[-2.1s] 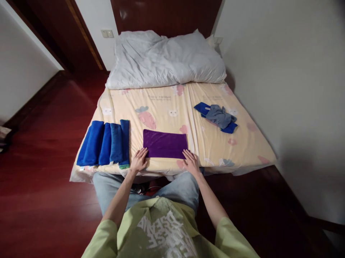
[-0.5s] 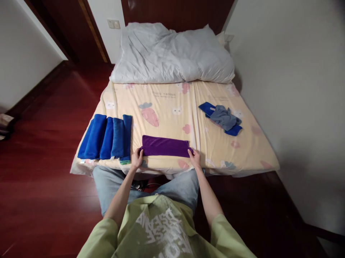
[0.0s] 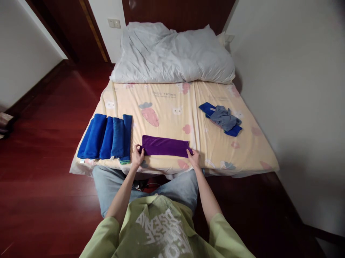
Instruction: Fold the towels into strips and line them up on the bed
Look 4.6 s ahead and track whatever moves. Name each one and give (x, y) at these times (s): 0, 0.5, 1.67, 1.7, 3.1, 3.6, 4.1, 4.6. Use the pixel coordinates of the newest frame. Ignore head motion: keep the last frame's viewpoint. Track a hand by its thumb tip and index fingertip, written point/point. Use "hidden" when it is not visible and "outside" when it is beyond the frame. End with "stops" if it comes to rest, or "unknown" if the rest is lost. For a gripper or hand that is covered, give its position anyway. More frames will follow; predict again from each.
purple towel: (165, 146) (166, 146) (166, 144) (166, 144) (166, 144) (145, 147) (130, 138) (129, 138)
left hand: (143, 149)/(141, 146) (147, 155)/(151, 148) (142, 141)/(143, 138) (142, 141)/(143, 137) (144, 142)/(148, 140) (139, 124)/(140, 126) (132, 120)/(134, 122) (130, 120)/(134, 122)
right hand: (187, 150)/(188, 153) (186, 157)/(183, 150) (185, 144)/(187, 144) (185, 144)/(187, 144) (187, 149)/(183, 144) (152, 167)/(151, 164) (124, 162)/(120, 161) (122, 162)/(120, 160)

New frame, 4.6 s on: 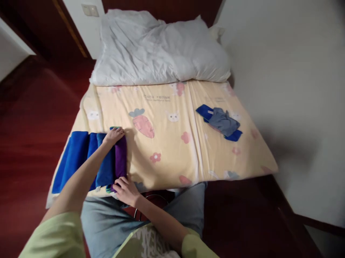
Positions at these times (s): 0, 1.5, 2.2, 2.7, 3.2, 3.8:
grey towel: (223, 122) (225, 122) (219, 147) (186, 176) (173, 170) (192, 165)
left hand: (121, 134)/(125, 135) (172, 166)/(173, 159) (177, 167)/(177, 161) (174, 177)/(177, 174) (147, 177)/(152, 173) (122, 169)/(135, 155)
right hand: (115, 191)/(112, 189) (236, 122)/(237, 123) (238, 137)/(232, 135) (203, 176)/(195, 173) (200, 172)/(196, 169) (267, 170)/(257, 162)

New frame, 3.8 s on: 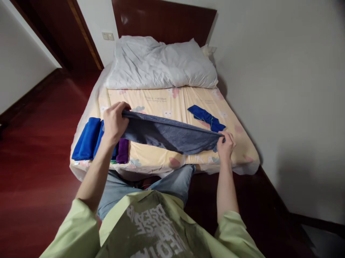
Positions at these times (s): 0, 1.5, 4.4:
grey towel: (171, 135) (185, 125) (173, 147)
left hand: (124, 117)/(131, 111) (123, 88)/(121, 95) (143, 128)/(143, 129)
right hand: (223, 138)/(218, 133) (263, 128)/(264, 126) (207, 133)/(206, 132)

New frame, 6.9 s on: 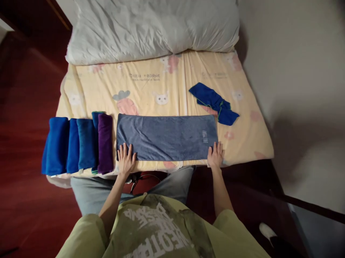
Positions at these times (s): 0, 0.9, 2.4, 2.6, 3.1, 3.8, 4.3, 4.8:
left hand: (136, 155)/(132, 145) (137, 159)/(142, 152) (121, 113)/(122, 114) (122, 113)/(123, 113) (130, 123)/(125, 116) (115, 161)/(120, 153) (134, 150)/(130, 141) (129, 130)/(122, 123)
right hand: (210, 148)/(215, 142) (207, 148)/(209, 142) (202, 121)/(206, 117) (202, 121)/(206, 117) (202, 123)/(206, 118) (208, 146)/(211, 139) stops

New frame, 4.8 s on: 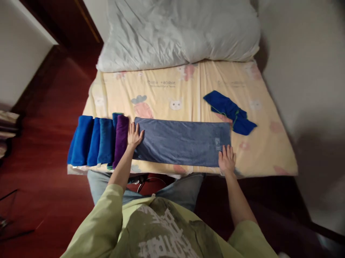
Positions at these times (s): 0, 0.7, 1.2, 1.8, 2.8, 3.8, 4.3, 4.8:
grey towel: (182, 142) (182, 142) (181, 143) (182, 142) (180, 142) (186, 140) (187, 105) (186, 115)
left hand: (144, 131)/(138, 124) (143, 146)/(140, 137) (146, 127)/(142, 120) (151, 125)/(143, 116) (182, 122)/(184, 122) (175, 95)/(174, 92) (139, 64)/(137, 47) (142, 75)/(141, 68)
right hand: (221, 154)/(224, 147) (196, 168)/(195, 166) (183, 164)/(181, 165) (182, 165)/(184, 168) (181, 164)/(180, 162) (233, 158)/(234, 153) (283, 107)/(286, 97) (285, 107)/(287, 100)

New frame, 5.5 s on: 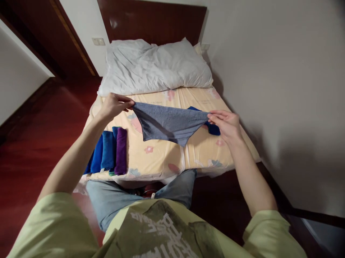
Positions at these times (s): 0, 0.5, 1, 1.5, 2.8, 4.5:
grey towel: (169, 123) (160, 108) (158, 144) (158, 151) (160, 154) (158, 154)
left hand: (134, 103)/(133, 103) (131, 84)/(129, 83) (138, 163)/(141, 164) (139, 168)/(138, 168) (140, 173)/(138, 175) (144, 132)/(141, 134)
right hand: (207, 114)/(210, 112) (196, 92)/(198, 93) (180, 159)/(181, 160) (180, 168)/(181, 170) (179, 171)/(181, 173) (172, 135)/(174, 135)

